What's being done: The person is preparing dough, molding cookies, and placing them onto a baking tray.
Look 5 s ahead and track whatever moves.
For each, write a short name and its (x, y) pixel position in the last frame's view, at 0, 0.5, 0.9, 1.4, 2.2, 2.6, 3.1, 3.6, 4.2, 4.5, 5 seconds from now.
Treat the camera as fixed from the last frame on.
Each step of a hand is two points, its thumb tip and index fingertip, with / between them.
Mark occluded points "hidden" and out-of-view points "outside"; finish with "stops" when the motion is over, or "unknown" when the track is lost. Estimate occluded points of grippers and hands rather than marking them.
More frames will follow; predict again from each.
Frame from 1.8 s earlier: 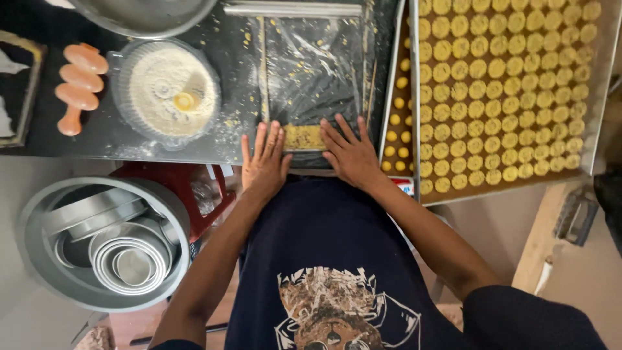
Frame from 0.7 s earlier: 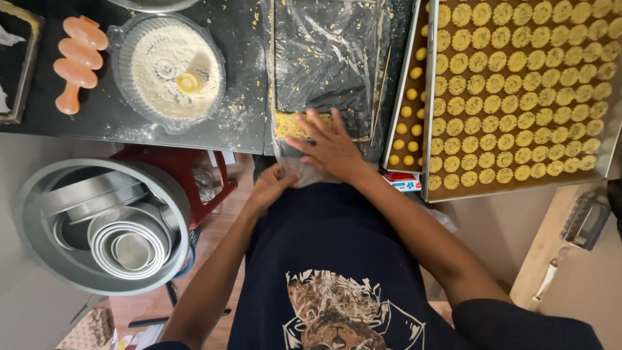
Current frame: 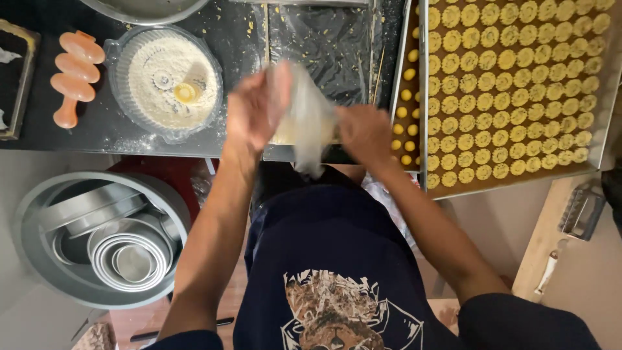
metal rolling pin: outside outside (289, 13) outside (320, 159) (316, 154) (316, 147) (320, 143) (319, 142) (317, 145) (319, 137)
clear plastic sheet: (309, 115) (329, 64) (328, 73) (329, 76) (331, 64) stops
left hand: (258, 72)/(273, 65) (280, 129)/(283, 107) (294, 120)/(279, 95) (287, 106)/(279, 105) (280, 166)/(268, 145) (278, 166)/(266, 150) (286, 136)/(270, 107) (287, 120)/(268, 90) (288, 120)/(274, 90) (285, 118)/(266, 91) (286, 115)/(271, 85)
right hand: (339, 119)/(343, 116) outside (280, 17)/(283, 5) outside (305, 173)/(303, 151) (320, 163)/(318, 148) (325, 154)/(320, 134) (343, 123)/(358, 90) (343, 114)/(361, 81) (336, 134)/(348, 100) (342, 117)/(351, 85)

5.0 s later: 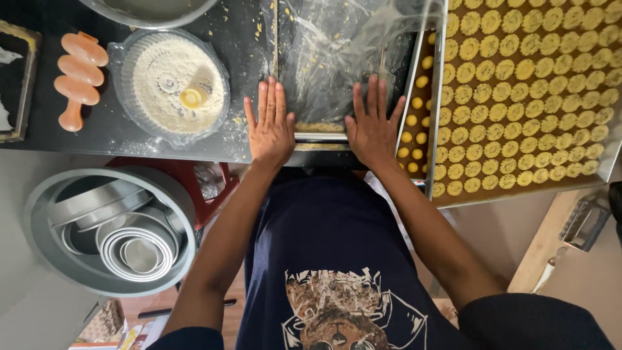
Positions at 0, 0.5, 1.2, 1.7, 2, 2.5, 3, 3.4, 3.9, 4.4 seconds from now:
metal rolling pin: (324, 137) (323, 127) (318, 144) (316, 132) (316, 150) (317, 132) (315, 127) (315, 147) (316, 116) (316, 145)
left hand: (291, 114)/(276, 83) (285, 92)/(262, 63) (277, 127)/(259, 100) (276, 109)/(254, 78) (276, 138)/(265, 108) (273, 111)/(255, 78) (270, 103)/(250, 71) (272, 137)/(251, 108) (268, 92)/(250, 59) (273, 134)/(255, 103)
right hand: (347, 117)/(358, 84) (350, 97)/(367, 61) (347, 128)/(357, 97) (346, 111)/(362, 74) (347, 136)/(357, 106) (347, 107)/(363, 72) (347, 103)/(362, 69) (346, 130)/(358, 97) (350, 87)/(368, 55) (346, 128)/(360, 96)

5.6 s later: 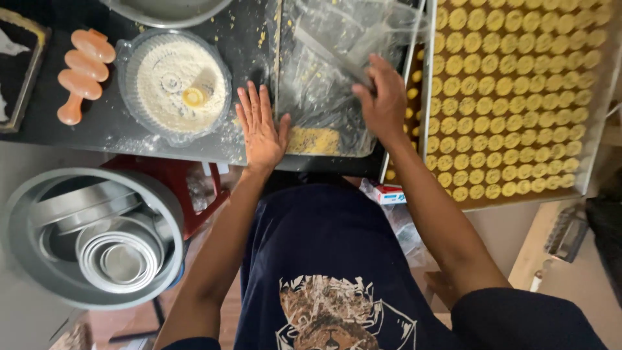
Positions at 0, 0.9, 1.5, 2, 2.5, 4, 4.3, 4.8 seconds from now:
metal rolling pin: (340, 62) outside (379, 2) hidden hidden hidden hidden hidden
clear plastic sheet: (335, 78) (321, 87) (324, 116) (325, 134) (320, 179) (317, 172) (318, 111) (318, 111)
left hand: (286, 115)/(257, 86) (299, 138)/(299, 135) (303, 143)/(280, 109) (293, 131)/(301, 110) (302, 185)/(297, 185) (290, 174)/(296, 168) (325, 149)/(328, 143) (334, 149)/(323, 137)
right hand: (354, 85)/(371, 63) (346, 1)/outside (337, 113)/(331, 109) (344, 123)/(346, 124) (333, 168)/(331, 158) (335, 156)/(333, 148) (336, 148)/(339, 140) (337, 147)/(341, 139)

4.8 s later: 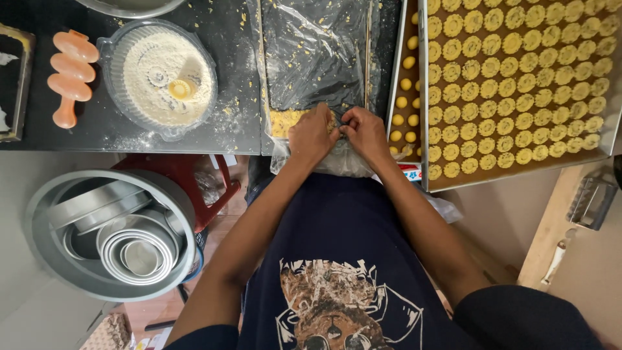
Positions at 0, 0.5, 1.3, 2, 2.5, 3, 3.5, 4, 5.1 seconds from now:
left hand: (338, 131)/(326, 119) (335, 123)/(323, 116) (336, 123)/(332, 115) (339, 120)/(331, 107) (340, 110)/(346, 107) (334, 122)/(333, 119) (320, 135)/(333, 123) (339, 125)/(339, 117) (319, 141)/(334, 129)
right hand: (341, 128)/(346, 120) (343, 129)/(345, 121) (339, 111)/(343, 108) (354, 93)/(348, 91) (355, 91)/(352, 91) (352, 93)/(350, 95) (342, 112)/(342, 105) stops

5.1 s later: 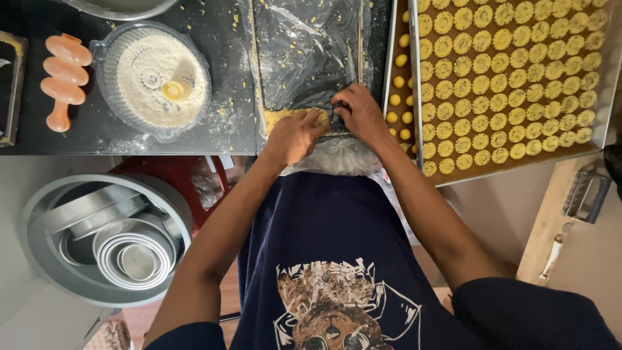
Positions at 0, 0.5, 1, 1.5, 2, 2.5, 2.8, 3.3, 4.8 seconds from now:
clear plastic sheet: (311, 89) (311, 87) (307, 86) (309, 85) (308, 86) (309, 84) (308, 85) (309, 87) (315, 147)
left hand: (314, 140)/(329, 128) (318, 126)/(315, 109) (316, 122)/(315, 110) (311, 128)/(309, 109) (295, 124)/(292, 106) (285, 123)/(283, 103) (280, 124)/(281, 109) (273, 121)/(269, 104) (248, 173)/(266, 147)
right hand: (336, 111)/(336, 103) (320, 95)/(326, 92) (314, 93)/(323, 85) (314, 94)/(324, 86) (314, 95)/(325, 87) (316, 95)/(326, 88) (285, 92)/(290, 89) (285, 100)/(297, 91) (353, 155)/(332, 147)

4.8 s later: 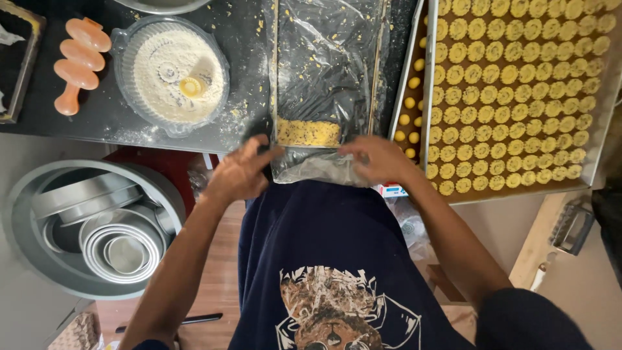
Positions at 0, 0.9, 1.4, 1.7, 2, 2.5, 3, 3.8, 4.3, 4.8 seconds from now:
metal rolling pin: hidden outside outside (404, 10) (352, 121) (316, 151) (319, 146) (323, 125) (326, 113) (335, 10)
clear plastic sheet: (323, 156) (334, 121) (346, 123) (346, 118) (342, 103) stops
left hand: (257, 175)/(277, 151) (313, 154)/(317, 127) (325, 113)/(326, 95) (329, 110)/(329, 99) (315, 81)/(318, 59) (286, 149)/(271, 125) (290, 133)/(267, 105) (290, 93)/(267, 62) (285, 61)/(263, 30) (308, 97)/(302, 64)
right hand: (361, 166)/(342, 156) outside (376, 3)/outside (410, 42)/(419, 30) (378, 141)/(378, 127) (342, 165)/(338, 144) (344, 157)/(339, 133) (344, 108)/(356, 73) (333, 126)/(345, 101) (355, 37)/(368, 32)

